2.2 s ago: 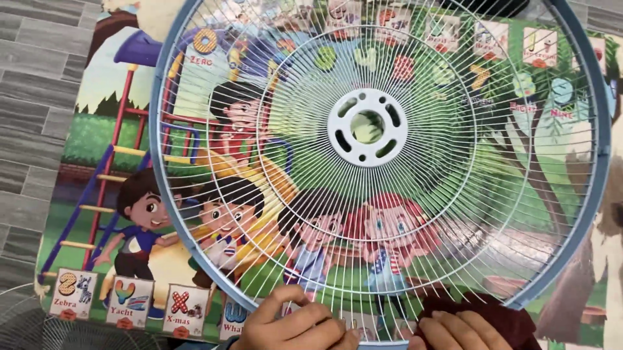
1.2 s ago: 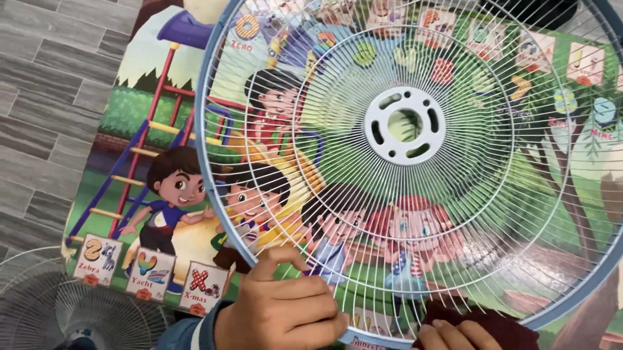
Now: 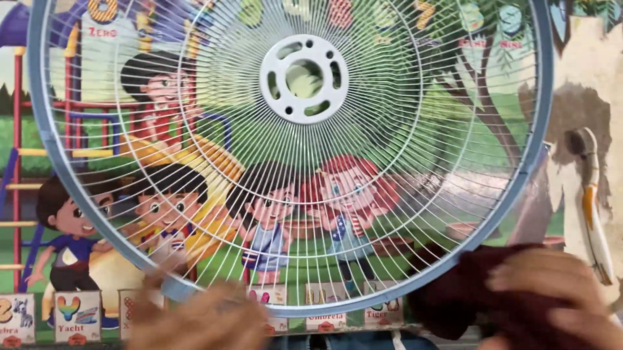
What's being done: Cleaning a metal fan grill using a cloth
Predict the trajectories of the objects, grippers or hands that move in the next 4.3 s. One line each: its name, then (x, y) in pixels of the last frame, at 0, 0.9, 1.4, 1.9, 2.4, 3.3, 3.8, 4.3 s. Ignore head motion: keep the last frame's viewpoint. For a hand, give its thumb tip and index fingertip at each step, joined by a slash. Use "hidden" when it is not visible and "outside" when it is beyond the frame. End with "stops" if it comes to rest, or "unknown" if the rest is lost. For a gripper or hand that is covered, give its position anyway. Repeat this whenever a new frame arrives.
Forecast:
round blue wire fan grill: (304, 79) (304, 85) (299, 85) (335, 74) (335, 84) (329, 87) (299, 114) (317, 102)
dark maroon cloth: (482, 292) (479, 253) (467, 266) (497, 263) (466, 275) (500, 250) (518, 223) (564, 219)
left hand: (250, 297)/(236, 285) (285, 294)/(274, 307) (273, 294)/(262, 306) (216, 261)/(227, 269) (322, 287)/(324, 291) (237, 281)/(241, 289) (140, 285)/(153, 281) unknown
right hand: (508, 340)/(535, 298) (431, 266)/(429, 246) (385, 289)/(386, 275) (411, 273)/(417, 265) (385, 292)/(388, 283) (453, 274)/(455, 263) (486, 243)/(486, 233) (511, 254)/(529, 246)

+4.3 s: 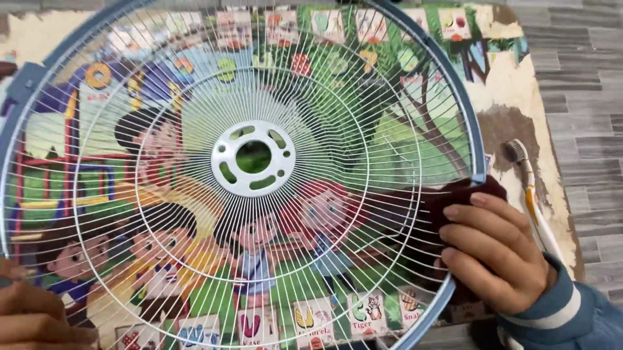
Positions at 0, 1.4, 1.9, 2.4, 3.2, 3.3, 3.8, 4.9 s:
round blue wire fan grill: (253, 157) outside (283, 99) (301, 113) (293, 118) (295, 119) (296, 117) (260, 127)
dark maroon cloth: (465, 224) hidden hidden (473, 129) (459, 134) (459, 134) (458, 135) (343, 176)

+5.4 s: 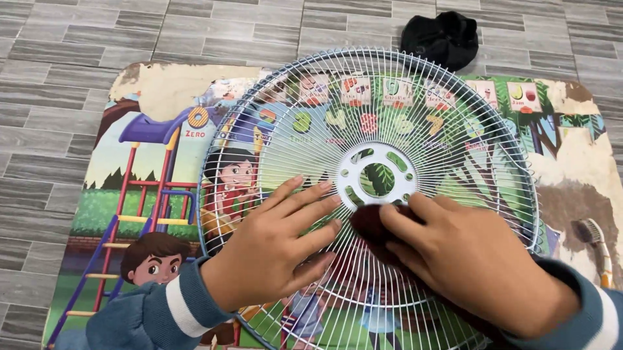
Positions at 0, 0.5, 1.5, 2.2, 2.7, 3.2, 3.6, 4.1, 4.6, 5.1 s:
round blue wire fan grill: (377, 180) (375, 179) (368, 174) (364, 181) (366, 179) (365, 180) (367, 185) (373, 182) (365, 182) (370, 170)
dark maroon cloth: (409, 248) (456, 331) (419, 268) (426, 290) (418, 274) (409, 255) (400, 237) (433, 253) (466, 269) (417, 251)
left hand: (331, 257)/(337, 229) (326, 255)/(336, 230) (325, 258)/(331, 222) (320, 255)/(328, 226) (320, 253)/(329, 225) (322, 249)/(327, 232) (324, 254)/(329, 233) (333, 246)/(336, 230) (321, 247)/(326, 232) (325, 238)/(335, 216)
right hand: (394, 245)/(391, 211) (476, 321)/(460, 330) (381, 215)/(377, 192) (454, 298)/(442, 271) unknown

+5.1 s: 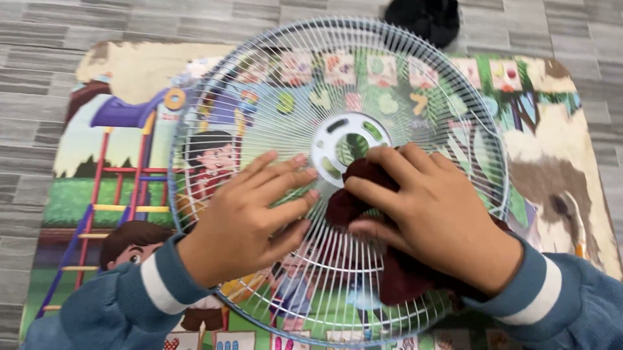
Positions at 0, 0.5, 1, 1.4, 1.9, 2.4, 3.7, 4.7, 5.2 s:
dark maroon cloth: (399, 233) (483, 327) (440, 268) (432, 230) (497, 326) (470, 299) (463, 329) (457, 318) (484, 311)
left hand: (304, 222)/(315, 199) (307, 220)/(318, 200) (305, 220)/(317, 202) (305, 219)/(316, 202) (302, 223)/(313, 205) (303, 223)/(316, 205) (376, 323)/(374, 313) outside unknown
right hand: (356, 222)/(352, 181) (440, 335)/(456, 346) (411, 257)/(410, 248) (369, 215)/(376, 201) outside (445, 316)/(443, 292) outside (418, 339)/outside (460, 341)/(451, 346)

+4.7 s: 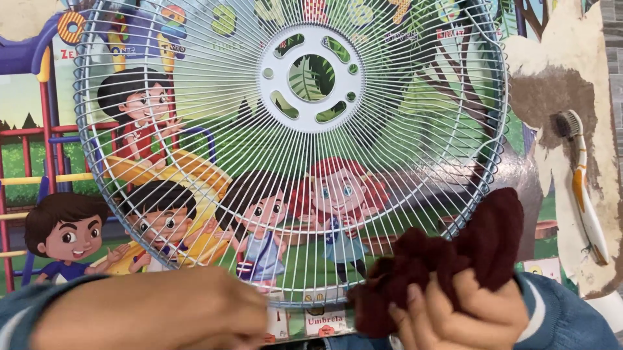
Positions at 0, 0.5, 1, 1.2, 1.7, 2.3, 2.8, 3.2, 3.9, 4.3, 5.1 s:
round blue wire fan grill: (311, 79) (311, 79) (311, 79) (311, 79) (327, 72) (314, 79) (316, 79) (319, 81) (321, 86) (320, 86) (317, 92)
dark maroon cloth: (443, 264) (471, 251) (503, 223) (453, 165) (431, 219) (465, 252) (448, 233) (404, 186) (436, 242) (417, 201) (392, 253)
right hand: (399, 287)/(400, 305) (444, 281)/(434, 288) (494, 233)/(521, 198) (414, 150)/(430, 104) (418, 206)/(427, 177) (453, 254)/(465, 227) (446, 237)/(451, 197) (339, 153)/(358, 131) (328, 278)/(319, 265) (322, 193)/(316, 165) (305, 279)/(294, 270)

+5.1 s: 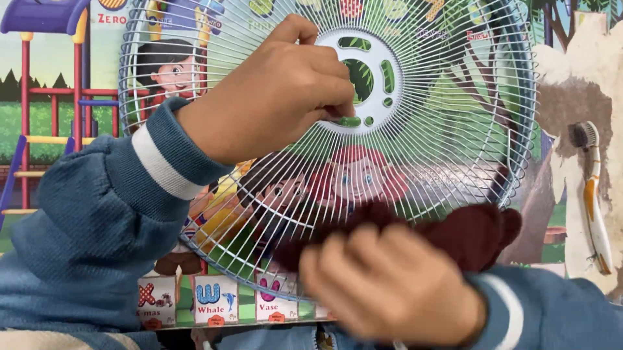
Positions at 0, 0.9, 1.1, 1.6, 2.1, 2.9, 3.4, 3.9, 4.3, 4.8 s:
round blue wire fan grill: (350, 82) (366, 74) (365, 74) (359, 78) (363, 81) (353, 80) (354, 78) (361, 76) stops
dark maroon cloth: (409, 241) (417, 217) (427, 210) (452, 277) (453, 278) (434, 242) (453, 257) (427, 210) (468, 271) (461, 254)
left hand: (335, 109)/(336, 114) (345, 103)/(361, 97) (344, 99)/(358, 93) (347, 106)/(352, 102) (349, 110)/(351, 111) (340, 119)/(343, 111) (344, 121)/(345, 117) (342, 113)/(348, 106) (346, 118)/(347, 108) (345, 121)/(345, 109)
right hand: (321, 261)/(312, 251) (370, 152)/(378, 134) (375, 152)/(365, 114) (403, 289)/(391, 286) (414, 287)/(398, 286) (401, 244)/(405, 223) (425, 266)/(414, 256) (371, 161)/(383, 140) (425, 273)/(420, 281) (431, 240)/(422, 237)

